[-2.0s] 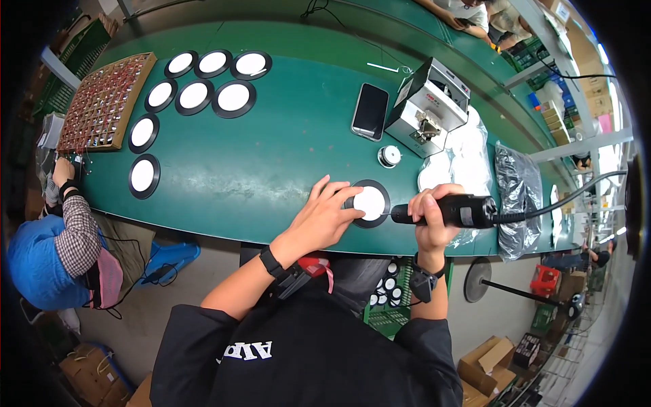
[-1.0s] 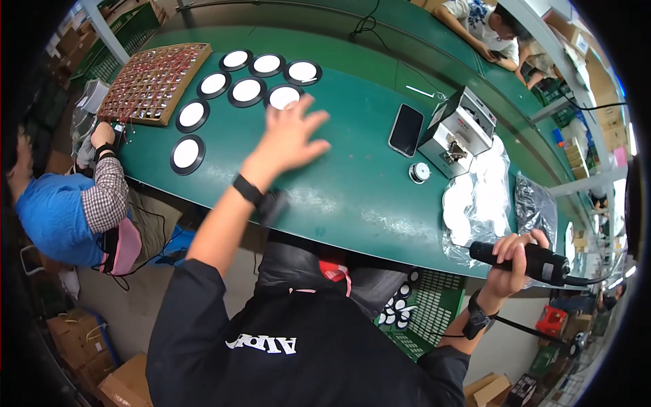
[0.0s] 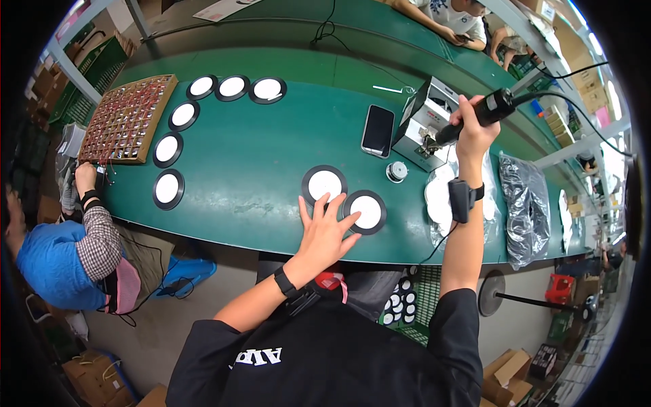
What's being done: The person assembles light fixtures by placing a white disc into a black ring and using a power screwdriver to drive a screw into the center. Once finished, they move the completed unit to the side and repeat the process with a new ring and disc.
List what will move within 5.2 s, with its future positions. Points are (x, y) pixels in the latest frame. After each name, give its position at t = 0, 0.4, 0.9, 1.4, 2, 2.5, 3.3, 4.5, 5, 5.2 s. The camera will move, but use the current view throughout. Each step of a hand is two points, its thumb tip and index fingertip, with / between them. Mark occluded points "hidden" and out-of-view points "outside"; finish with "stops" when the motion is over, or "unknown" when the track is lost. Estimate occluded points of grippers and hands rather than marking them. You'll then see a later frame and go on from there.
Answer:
black power screwdriver: (475, 117) (453, 204) (436, 203) (501, 145) (478, 165) (464, 118) (541, 187) (556, 256) (543, 274) (525, 215)
black ring with white disc: (364, 212) (365, 204) (367, 203) (370, 204) (374, 208) (381, 208) hidden (385, 211) (381, 216) (379, 218)
left hand: (355, 236)/(359, 214) (368, 231)/(373, 211) (373, 233)/(376, 213) (362, 229)/(372, 217) (366, 235)/(374, 223) (360, 236)/(371, 225) unknown
right hand: (462, 99)/(469, 100) (438, 187)/(448, 177) (412, 192)/(424, 188) (489, 124)/(497, 120) (467, 141)/(474, 140) (449, 101)/(456, 105) (530, 169)/(536, 160) (537, 276)/(553, 253) (518, 304)/(535, 273) (502, 247)/(516, 209)

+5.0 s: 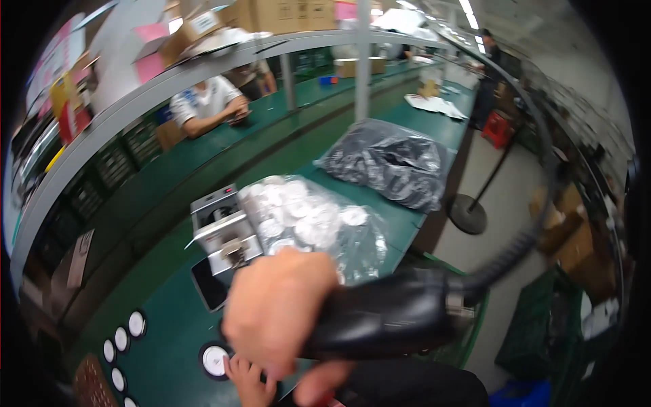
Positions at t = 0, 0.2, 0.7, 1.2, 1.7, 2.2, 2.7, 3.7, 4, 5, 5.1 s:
black power screwdriver: (351, 319) (248, 295) (210, 316) (217, 308) (202, 313) (196, 311) (205, 313) (313, 345) (241, 352) (264, 315) (264, 312)
right hand: outside/(289, 369) (225, 378)/(201, 329) (190, 373)/(169, 318) (190, 365)/(173, 311) (178, 362)/(168, 313) (182, 357)/(165, 317) (186, 359)/(170, 316) (363, 388)/(342, 329) (233, 362)/(223, 332) (241, 328)/(243, 312) (243, 322)/(247, 311)

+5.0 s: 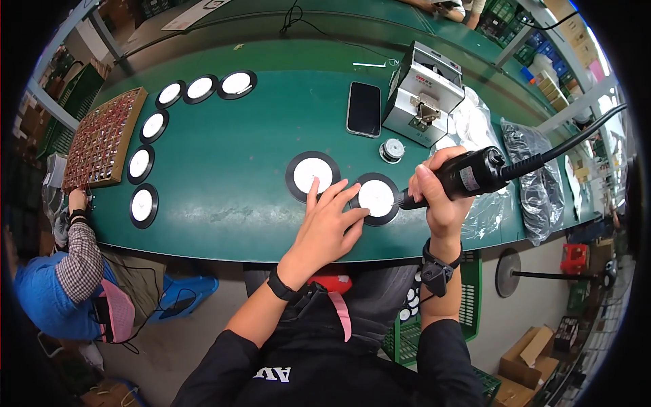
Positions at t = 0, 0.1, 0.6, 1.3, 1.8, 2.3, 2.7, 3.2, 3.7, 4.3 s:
black power screwdriver: (456, 180) (457, 178) (475, 169) (463, 156) (433, 159) (432, 152) (478, 76) (473, 169) (459, 166) (448, 156)
left hand: (358, 223)/(365, 213) (357, 223)/(364, 212) (360, 224)/(365, 206) (362, 225)/(367, 209) (364, 226)/(368, 210) (366, 233)/(370, 212) (368, 234)/(371, 214) unknown
right hand: (416, 169)/(435, 159) (424, 166)/(437, 162) (462, 148)/(469, 144) (442, 132)/(448, 123) (404, 143)/(414, 139) (407, 137)/(415, 129) (459, 50)/(467, 56) (452, 148)/(460, 140) (437, 151)/(445, 146) (421, 146)/(432, 145)

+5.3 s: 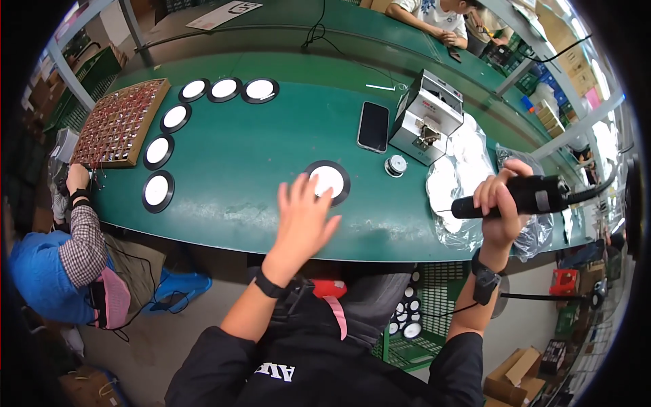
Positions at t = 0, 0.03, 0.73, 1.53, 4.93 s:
black power screwdriver: (511, 198) (509, 193) (480, 103) (452, 210) (464, 262)
black ring with white disc: (327, 182) (326, 183) (360, 215) hidden (362, 213)
left hand: (347, 227)/(352, 201) (332, 214)/(334, 188) (351, 240)/(358, 225) unknown
right hand: (501, 182)/(506, 159) (499, 180)/(505, 159) (459, 78)/(466, 83) (431, 201)/(441, 189) (447, 255)/(459, 244)

